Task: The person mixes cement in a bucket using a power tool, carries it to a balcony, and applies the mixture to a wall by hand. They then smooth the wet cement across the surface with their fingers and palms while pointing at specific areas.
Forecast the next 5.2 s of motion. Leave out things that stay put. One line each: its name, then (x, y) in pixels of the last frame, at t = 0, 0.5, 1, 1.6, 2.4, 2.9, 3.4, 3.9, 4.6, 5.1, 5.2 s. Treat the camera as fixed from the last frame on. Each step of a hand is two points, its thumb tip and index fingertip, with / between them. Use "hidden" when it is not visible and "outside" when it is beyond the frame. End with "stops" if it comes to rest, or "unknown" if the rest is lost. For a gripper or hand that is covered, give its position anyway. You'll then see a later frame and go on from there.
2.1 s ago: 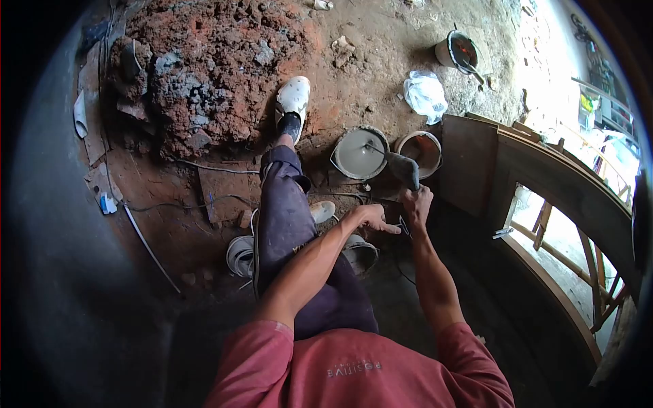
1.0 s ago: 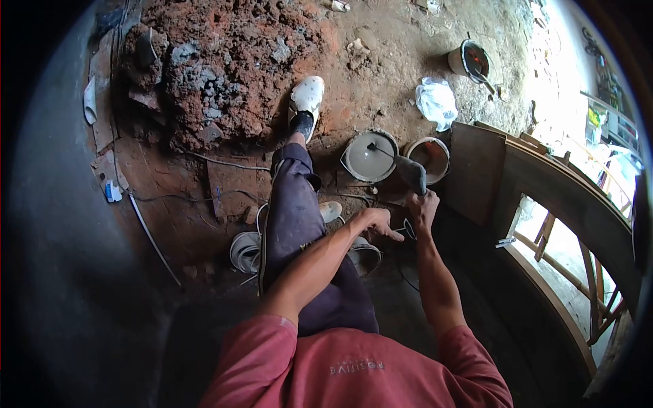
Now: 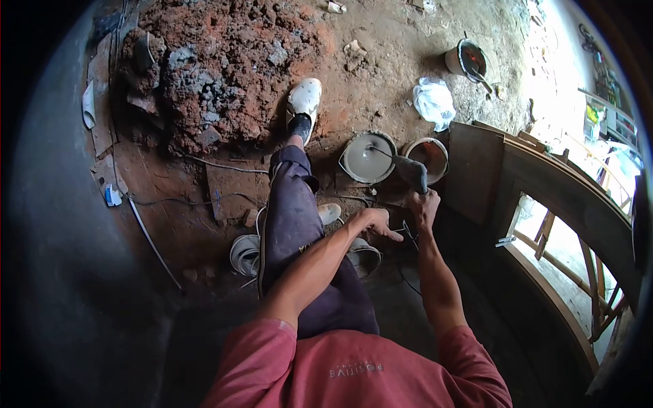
gray electric drill with mixing paddle: (411, 171) (401, 189) (407, 170) (400, 189) (413, 176) (400, 190) (405, 174) (405, 186) stops
right hand: (415, 188)/(418, 191) (406, 206)/(409, 211) (413, 189)/(415, 193) (404, 208)/(406, 206) (416, 191)/(419, 195) (404, 206)/(408, 210) (410, 190)/(413, 195) (408, 200)/(411, 205) stops

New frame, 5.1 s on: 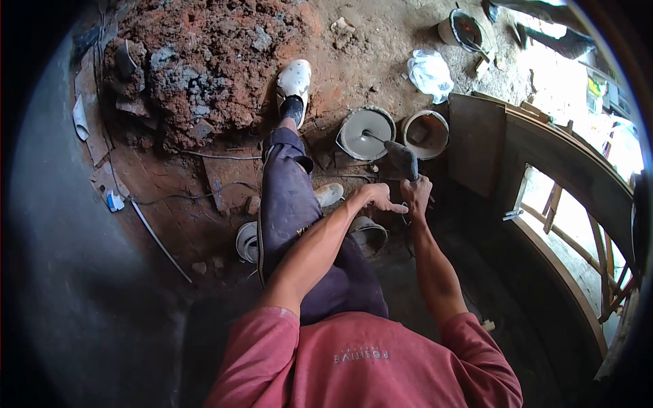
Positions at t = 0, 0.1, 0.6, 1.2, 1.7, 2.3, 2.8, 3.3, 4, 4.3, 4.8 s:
left hand: (406, 211)/(375, 208) (406, 211)/(374, 207) (407, 211)/(376, 207) (411, 203)/(378, 205) (411, 192)/(381, 197) (382, 152)/(379, 162) (402, 146)/(406, 154) stops

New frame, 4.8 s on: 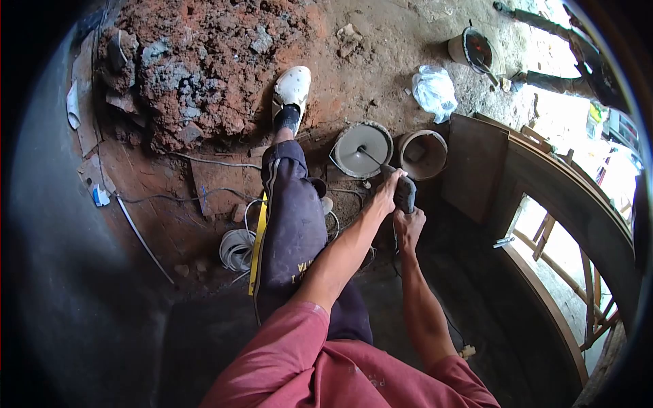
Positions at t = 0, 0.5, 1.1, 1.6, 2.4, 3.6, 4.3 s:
gray electric drill with mixing paddle: (403, 189) (404, 189) (404, 188) (404, 187) (402, 188) (421, 256) (391, 276)
left hand: (402, 169)/(399, 177) (405, 171)/(406, 176) (404, 168)/(406, 175) (402, 170)/(404, 175) (403, 167)/(403, 175) (422, 238)/(418, 250) (387, 267)/(381, 269)
right hand: (402, 204)/(404, 208) (401, 204)/(404, 209) (403, 202)/(405, 207) (402, 203)/(404, 208) (401, 203)/(404, 208) (411, 266)/(410, 263) (380, 288)/(380, 287)

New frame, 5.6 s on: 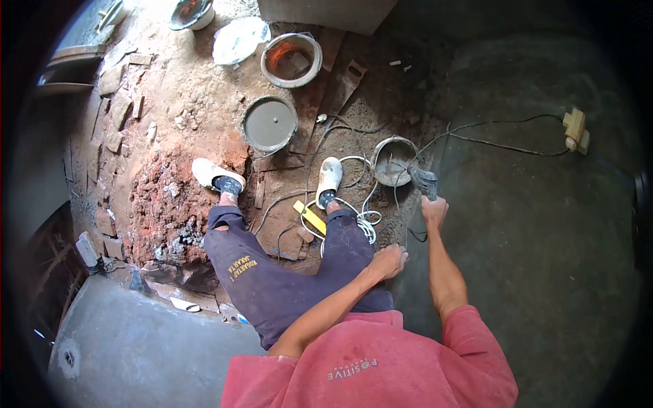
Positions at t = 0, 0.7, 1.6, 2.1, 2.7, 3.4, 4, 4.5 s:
gray electric drill with mixing paddle: (424, 183) (429, 184) (462, 186) (461, 195) stops
black power cord with plug: (561, 118) (561, 118) (561, 118) (561, 118) (557, 135) (458, 111) (407, 160) (372, 167)
cream multi-outlet power socket: (575, 131) (575, 131) (575, 131) (575, 131) (580, 146) (573, 132) (583, 117) (583, 117)
left hand: (406, 252)/(400, 252) (413, 263)/(408, 254) (424, 256)/(414, 239) (550, 107)/(541, 74) (590, 143)/(582, 132) (590, 119)/(576, 111) (410, 134)/(408, 137) (379, 172)/(376, 164)
right hand: (425, 194)/(428, 195) (431, 194)/(436, 196) (463, 202)/(471, 199) (536, 128)/(535, 127) (554, 123)/(552, 121) (451, 112)/(448, 112) (407, 164)/(407, 162) (376, 237)/(378, 237)

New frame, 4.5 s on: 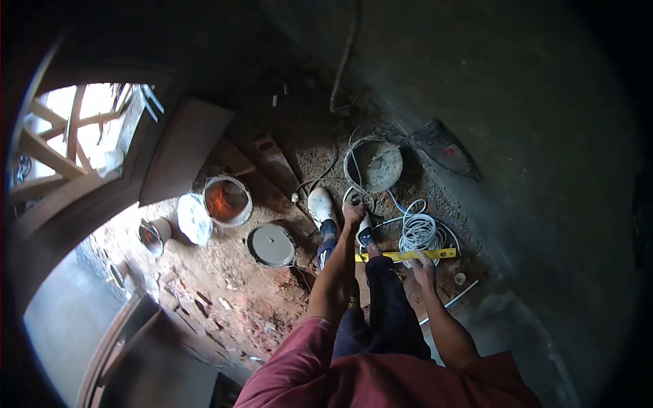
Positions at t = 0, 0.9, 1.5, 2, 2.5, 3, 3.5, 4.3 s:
bucket of wet gray cement: (271, 246) (271, 246) (271, 246) (272, 240) (263, 260) (227, 304) (195, 295) (133, 316)
black power cord with plug: (355, 201) (367, 254) hidden hidden hidden hidden hidden hidden
left hand: (365, 197)/(358, 190) (324, 326)/(312, 326) (345, 325)/(329, 323) (334, 327)/(322, 325) (325, 328)/(313, 325) (302, 375)/(307, 371) outside (124, 371)/(124, 368)
right hand: (410, 255)/(415, 248) (368, 256)/(367, 244) (296, 272)/(288, 264) (300, 269)/(294, 260) (266, 271)/(263, 264) (221, 320)/(222, 318) (176, 299)/(173, 303) (124, 315)/(126, 320)

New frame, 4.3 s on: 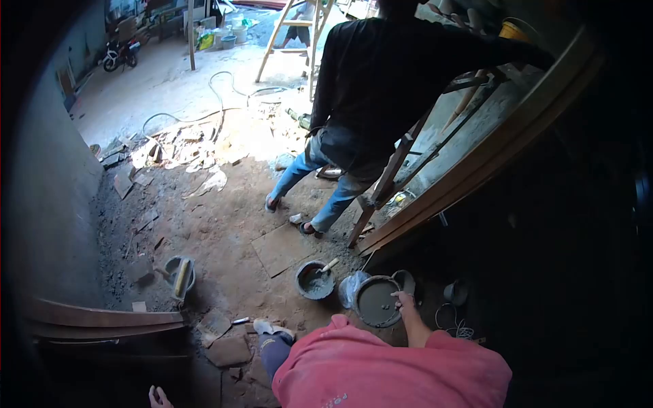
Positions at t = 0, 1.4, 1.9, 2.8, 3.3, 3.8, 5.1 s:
bucket of wet gray cement: (380, 302) (222, 214) (187, 162) (188, 117) (192, 86) (172, 75) (94, 102)
left hand: (153, 382)/(149, 378) (68, 164)/(71, 172) (70, 160)/(69, 166) (93, 122)/(89, 127) (85, 104)/(82, 109) (67, 101)/(64, 107) unknown
right hand: (392, 291)/(399, 292) (236, 207)/(236, 211) (198, 153)/(196, 153) (196, 109)/(195, 110) (207, 63)/(207, 67) (172, 66)/(172, 68) (91, 95)/(92, 95)

